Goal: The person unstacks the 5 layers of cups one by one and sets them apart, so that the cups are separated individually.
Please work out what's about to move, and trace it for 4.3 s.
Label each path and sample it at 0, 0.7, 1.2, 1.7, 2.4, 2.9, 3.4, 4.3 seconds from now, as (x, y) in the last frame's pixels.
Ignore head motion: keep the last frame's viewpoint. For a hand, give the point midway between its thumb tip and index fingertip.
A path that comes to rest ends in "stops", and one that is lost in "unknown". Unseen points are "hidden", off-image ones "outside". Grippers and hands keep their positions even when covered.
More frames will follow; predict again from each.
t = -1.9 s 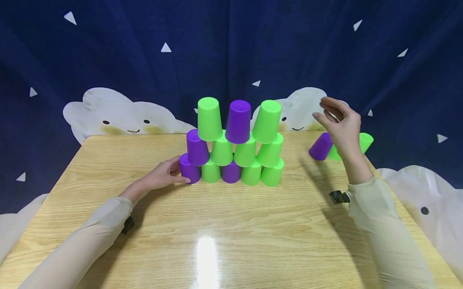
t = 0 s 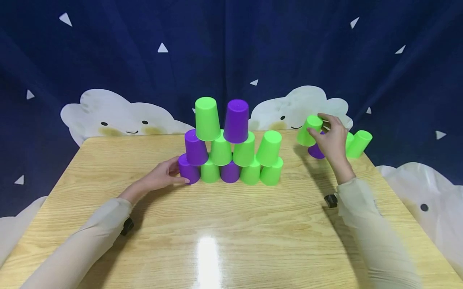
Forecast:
green plastic cup: (309, 131) (303, 143) stops
purple plastic cup: (236, 121) (236, 121) (236, 121) (236, 121) (236, 122) (242, 112) (288, 97) (287, 143)
right hand: (315, 121) (308, 136) (310, 130) (273, 102) (240, 109) (250, 99) (300, 86) (290, 135)

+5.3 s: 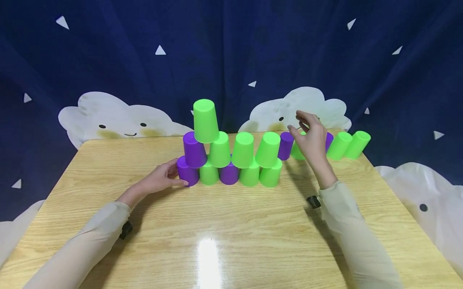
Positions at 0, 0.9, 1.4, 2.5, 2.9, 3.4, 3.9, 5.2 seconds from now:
green plastic cup: (205, 121) (205, 121) (204, 119) (316, 119) (348, 134) (367, 156) (368, 160) (376, 156)
right hand: (295, 119) (205, 108) (204, 107) (327, 110) (358, 124) (375, 146) (375, 153) (307, 132)

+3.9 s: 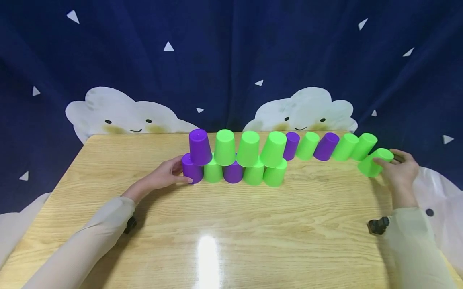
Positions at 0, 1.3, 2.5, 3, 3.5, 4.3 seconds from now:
green plastic cup: (375, 162) (391, 162) stops
green plastic cup: (273, 149) (273, 149) (278, 147) (335, 140) (359, 160) (343, 165)
right hand: (382, 155) (315, 133) (285, 142) (342, 137) (366, 156) (365, 157)

